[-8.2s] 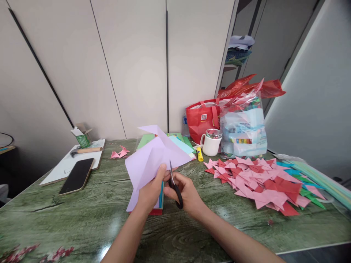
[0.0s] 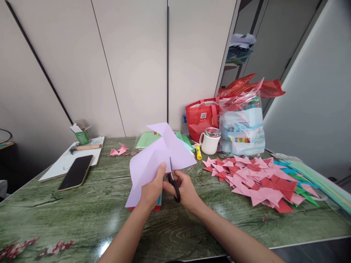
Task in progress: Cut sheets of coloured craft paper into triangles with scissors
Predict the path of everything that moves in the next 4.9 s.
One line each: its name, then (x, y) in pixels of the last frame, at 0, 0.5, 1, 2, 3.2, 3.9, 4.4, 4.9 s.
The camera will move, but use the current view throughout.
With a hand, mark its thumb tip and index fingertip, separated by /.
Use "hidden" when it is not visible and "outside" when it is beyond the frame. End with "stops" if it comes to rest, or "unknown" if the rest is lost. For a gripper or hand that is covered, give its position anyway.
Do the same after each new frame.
right hand: (160, 187)/(167, 181) (160, 186)/(166, 180) (161, 186)/(166, 181) (161, 185)/(165, 180) (161, 186)/(164, 182) (162, 185)/(160, 178) (162, 184)/(158, 171) (162, 183)/(158, 175)

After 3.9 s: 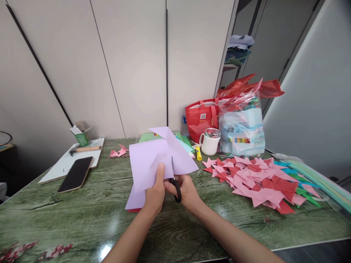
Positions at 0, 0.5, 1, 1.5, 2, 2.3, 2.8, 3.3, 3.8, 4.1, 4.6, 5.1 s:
right hand: (163, 187)/(160, 179) (163, 185)/(159, 172) (162, 185)/(158, 177) (162, 186)/(160, 182) (162, 186)/(161, 182) (162, 186)/(163, 187) (162, 185)/(162, 188) (164, 185)/(160, 174) (163, 185)/(161, 174) (163, 185)/(162, 178) (163, 184)/(163, 182) (163, 184)/(164, 183)

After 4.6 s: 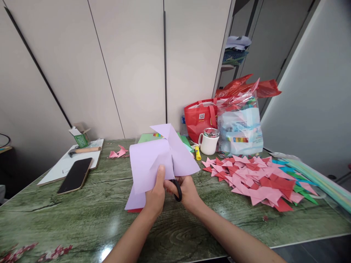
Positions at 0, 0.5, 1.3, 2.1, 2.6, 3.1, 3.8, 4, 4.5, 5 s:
black-handled scissors: (177, 188) (177, 188) (177, 188) (179, 188) (179, 188) (179, 188) (179, 187) (179, 187) (178, 187) (175, 181)
lilac paper strip: (183, 154) (183, 154) (183, 155) (185, 155) hidden hidden (186, 156) (184, 156) (182, 157) (185, 162)
right hand: (162, 184)/(162, 182) (162, 184)/(163, 182) (163, 186)/(162, 178) (164, 182)/(164, 174) (163, 182)/(166, 179) (163, 182)/(167, 184) (164, 182)/(166, 187) (163, 181)/(166, 187) (164, 181)/(168, 186) (167, 174)/(169, 188)

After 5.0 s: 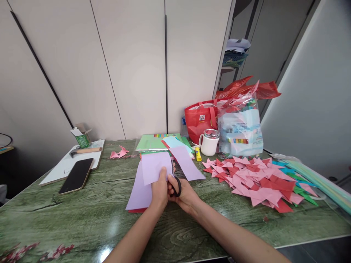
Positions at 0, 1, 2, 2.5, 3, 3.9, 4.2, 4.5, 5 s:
black-handled scissors: (176, 181) (190, 138) (200, 160) (175, 168) (173, 174) (188, 159) (187, 160) (185, 162) (190, 158)
lilac paper sheet: (157, 167) (173, 149) (204, 166) stops
creased lilac paper sheet: (140, 193) (140, 193) (142, 185) (143, 183) (146, 170) (179, 138) (172, 146) (170, 150) (168, 159)
right hand: (168, 174)/(170, 188) (182, 144)/(182, 138) (203, 163)/(203, 159) (166, 168)/(167, 170) (164, 171)/(165, 174) (184, 155)/(183, 151) (181, 157)/(180, 155) (178, 160)/(180, 159) (181, 159)/(183, 152)

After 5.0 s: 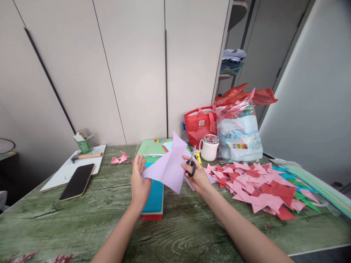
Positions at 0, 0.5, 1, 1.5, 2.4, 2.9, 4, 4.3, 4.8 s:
black-handled scissors: (191, 164) (194, 160) (200, 156) (201, 156) (200, 156) (206, 154) (174, 189) stops
creased lilac paper sheet: (169, 166) (166, 168) (167, 162) (168, 160) (166, 170) (171, 158) (156, 141) (158, 141) (159, 142)
left hand: (151, 169)/(140, 154) (149, 169)/(152, 156) (150, 167)/(151, 161) (152, 169)/(154, 167) (149, 167)/(151, 167) (154, 172)/(157, 167) (146, 163)/(147, 159) (148, 163)/(149, 160) (149, 164)/(149, 161)
right hand: (182, 165)/(184, 157) (185, 165)/(186, 156) (191, 160)/(193, 153) (192, 159)/(194, 152) (190, 161)/(193, 154) (196, 155)/(199, 150) (166, 193)/(164, 186) stops

